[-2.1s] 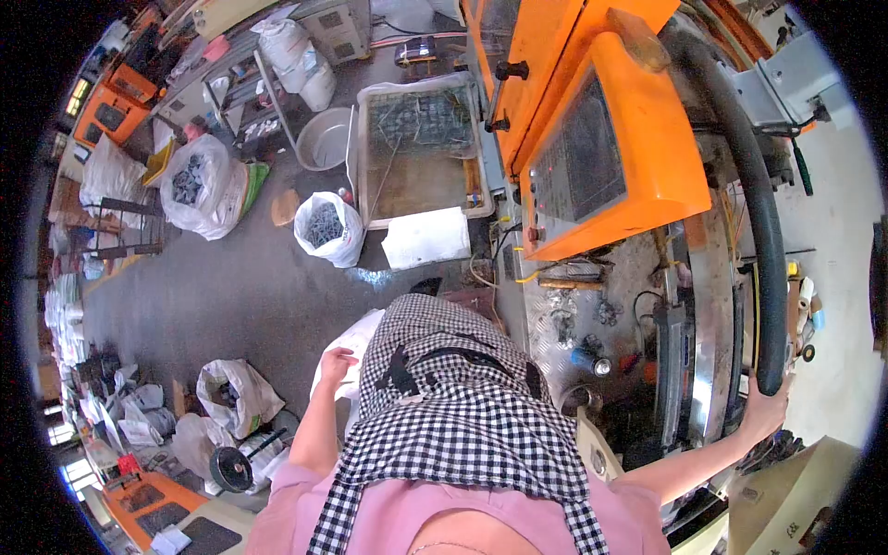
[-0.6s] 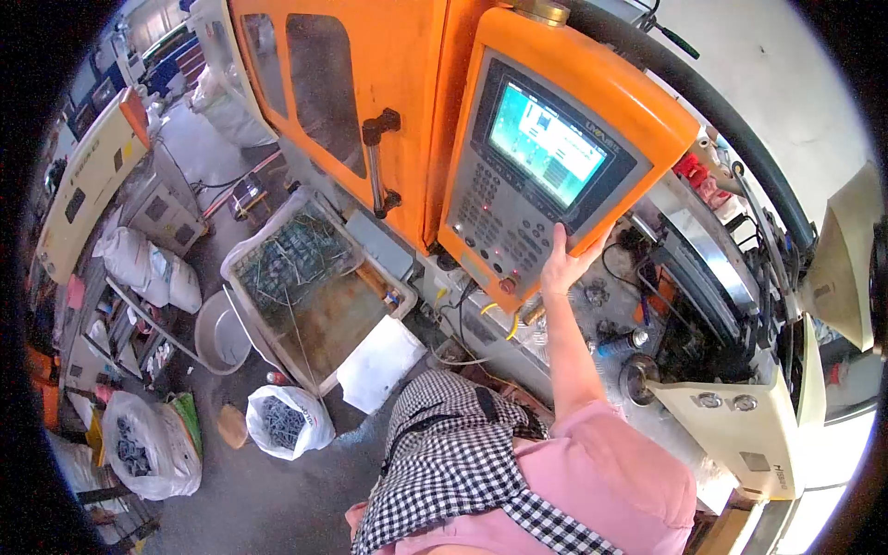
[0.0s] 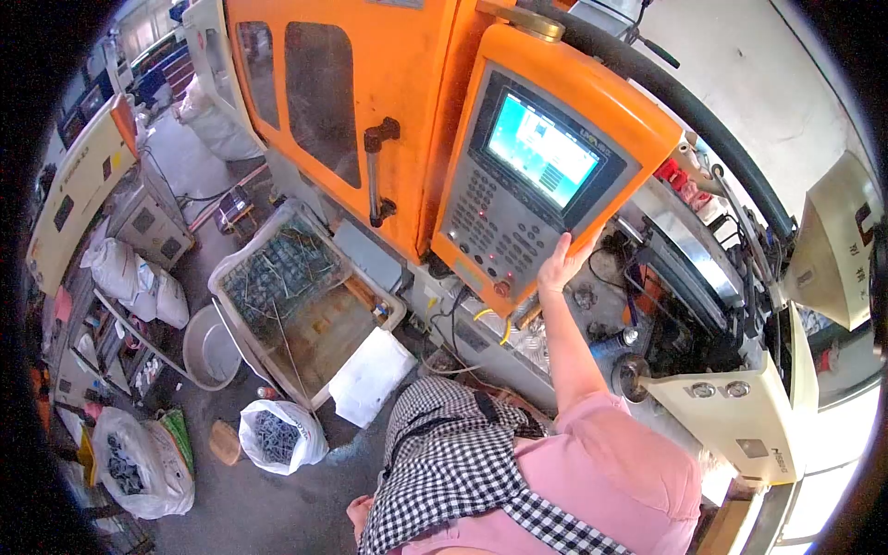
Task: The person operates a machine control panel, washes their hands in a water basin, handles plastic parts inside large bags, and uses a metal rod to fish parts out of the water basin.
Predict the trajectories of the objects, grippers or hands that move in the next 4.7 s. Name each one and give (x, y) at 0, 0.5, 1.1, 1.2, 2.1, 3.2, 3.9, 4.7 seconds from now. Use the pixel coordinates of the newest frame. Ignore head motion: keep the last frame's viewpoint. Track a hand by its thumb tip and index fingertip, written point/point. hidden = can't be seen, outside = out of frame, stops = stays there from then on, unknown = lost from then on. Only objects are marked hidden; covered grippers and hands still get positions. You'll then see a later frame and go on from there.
left hand: (366, 502)/(365, 496) (367, 505)/(368, 501) (376, 509)/(377, 506) (372, 512)/(375, 506) (380, 525)/(380, 519) (392, 540)/(394, 537) (307, 444)/(308, 444) (285, 443)/(288, 444)

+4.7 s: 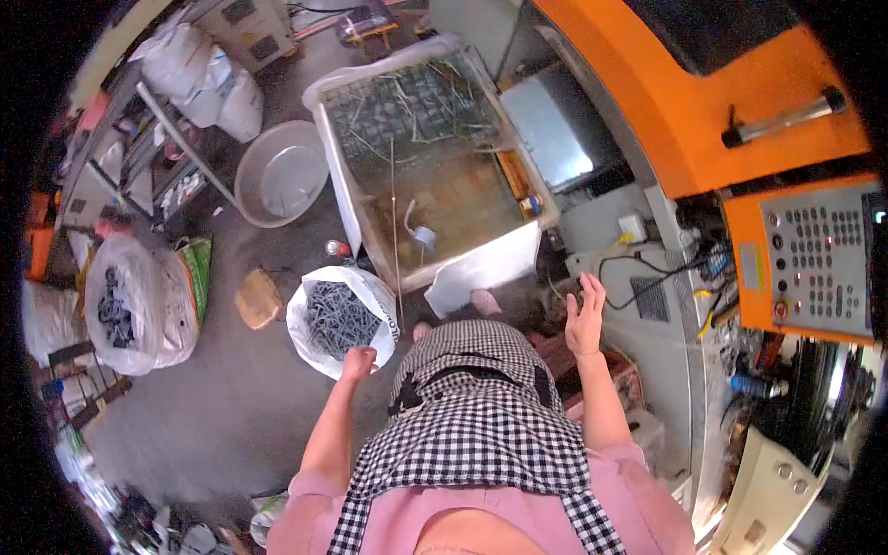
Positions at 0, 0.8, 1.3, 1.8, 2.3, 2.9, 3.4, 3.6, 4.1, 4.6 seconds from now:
long thin metal rod: (394, 233) (394, 233) (395, 223) (397, 221) (402, 287) (409, 280) (418, 240) (417, 226) (415, 197) (419, 216)
gray plastic part with curved stem: (422, 234) (422, 234) (422, 234) (422, 234) (415, 205) (417, 195) (421, 163) (413, 154) hidden hidden
left hand: (373, 355)/(376, 357) (396, 346)/(394, 347) (418, 323)/(397, 321) (414, 307)/(410, 310) (400, 424)/(397, 428) (406, 389)/(402, 392) (418, 315)/(414, 320) (420, 292)/(416, 296) (420, 246)/(413, 250) (424, 310)/(420, 317)
right hand: (575, 297)/(583, 276) (548, 299)/(552, 284) (501, 294)/(500, 290) (490, 301)/(489, 296) (505, 300)/(504, 297) (517, 297)/(517, 295) (525, 287)/(525, 285) (528, 285)/(529, 283) stops

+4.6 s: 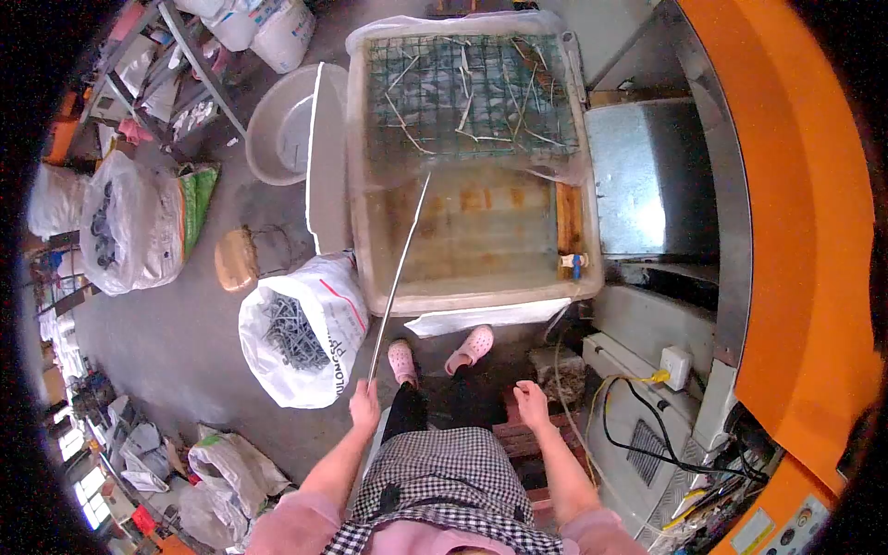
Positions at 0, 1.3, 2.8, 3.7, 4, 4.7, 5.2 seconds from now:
long thin metal rod: (397, 275) (388, 236) (409, 214) stops
left hand: (374, 383)/(369, 386) (383, 338)/(377, 335) (463, 224)/(469, 233) (483, 241)/(458, 217) (461, 215)/(470, 215) (428, 217)/(422, 221) (483, 245)/(487, 243)
right hand: (518, 390)/(521, 384) (498, 251)/(506, 245) (446, 222)/(441, 230) (455, 220)/(468, 211) (460, 218)/(457, 208) (480, 237)/(482, 235) (461, 224)/(461, 219)

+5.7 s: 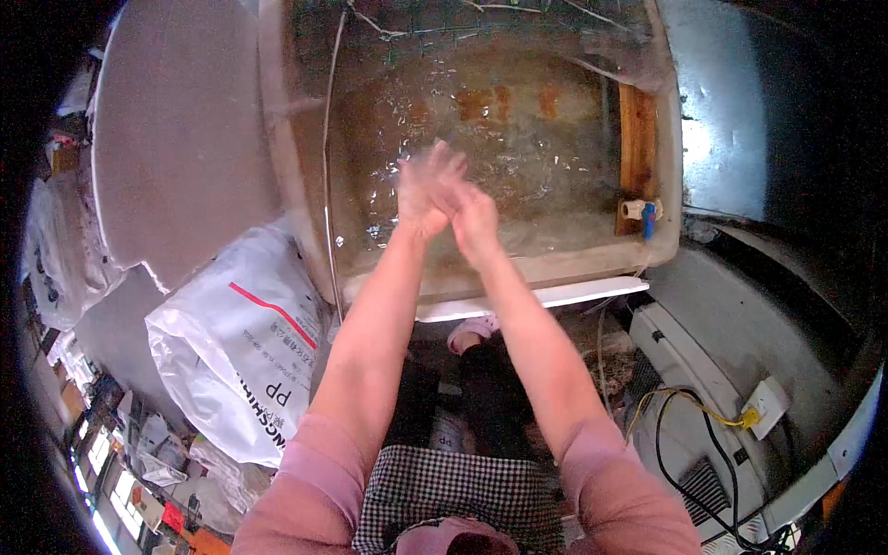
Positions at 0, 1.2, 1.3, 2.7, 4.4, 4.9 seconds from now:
left hand: (403, 161)/(449, 149) (317, 134)/(389, 63) (330, 133)/(397, 65) (447, 196)/(444, 162) unknown
right hand: (462, 184)/(450, 181) (443, 157)/(443, 130) (447, 154)/(448, 128) (492, 149)/(505, 142) unknown

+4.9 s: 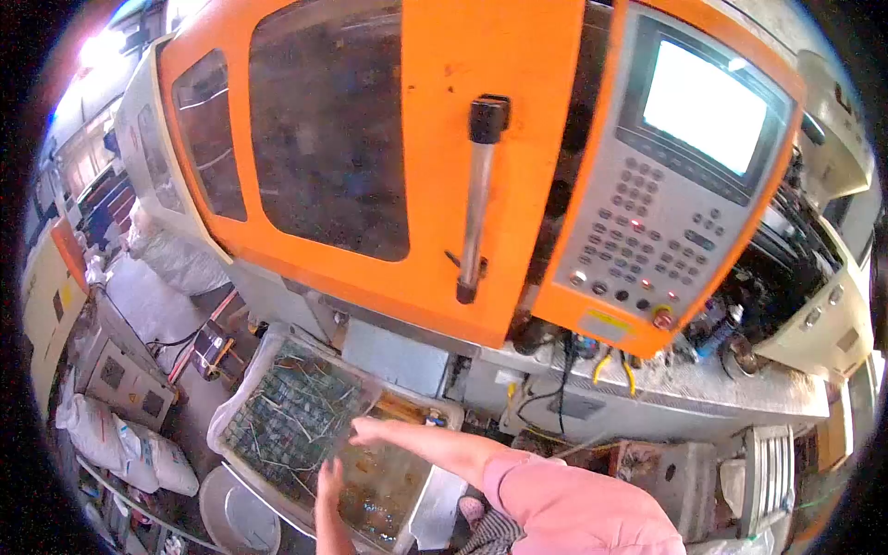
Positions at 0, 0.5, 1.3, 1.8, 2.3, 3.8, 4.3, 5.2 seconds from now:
left hand: (342, 460)/(330, 454) (372, 526)/(344, 496) outside outside outside unknown
right hand: (350, 447)/(348, 438) (388, 458)/(384, 435) (434, 520)/(435, 507) (404, 521)/(394, 506) (499, 527)/(509, 520) outside outside unknown

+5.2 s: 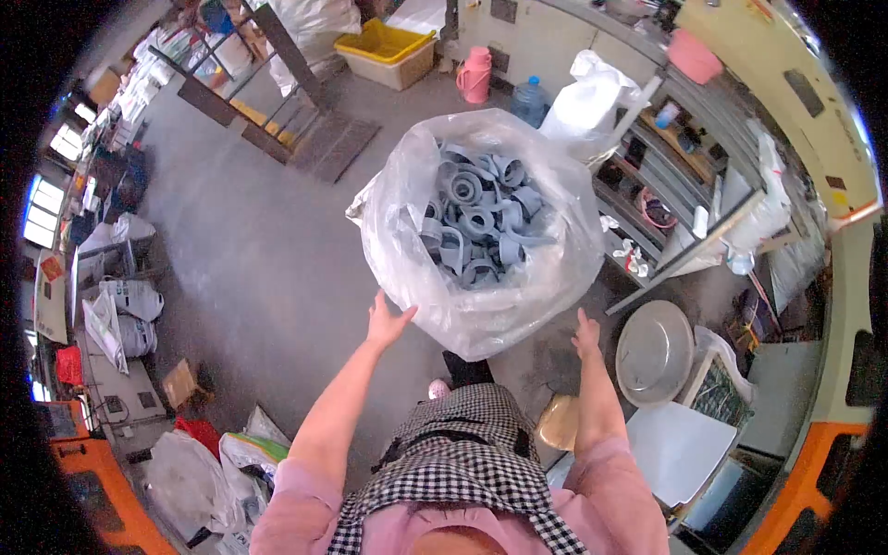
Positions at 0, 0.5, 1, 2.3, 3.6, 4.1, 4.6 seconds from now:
large clear-lined bag of gray pipe fittings: (479, 229) (471, 220) (464, 201) (456, 195) (466, 210) stops
left hand: (415, 313)/(381, 295) (373, 210)/(363, 218) (318, 194)/(306, 169) (327, 188)/(316, 170) (396, 244)/(387, 220) (355, 221)/(346, 190) (343, 253)/(328, 211)
right hand: (579, 310)/(589, 318) (581, 219)/(583, 217) (612, 187)/(626, 192) (392, 187)/(402, 169) (438, 218)/(434, 214) (456, 193)/(452, 169) (413, 284)/(413, 258)

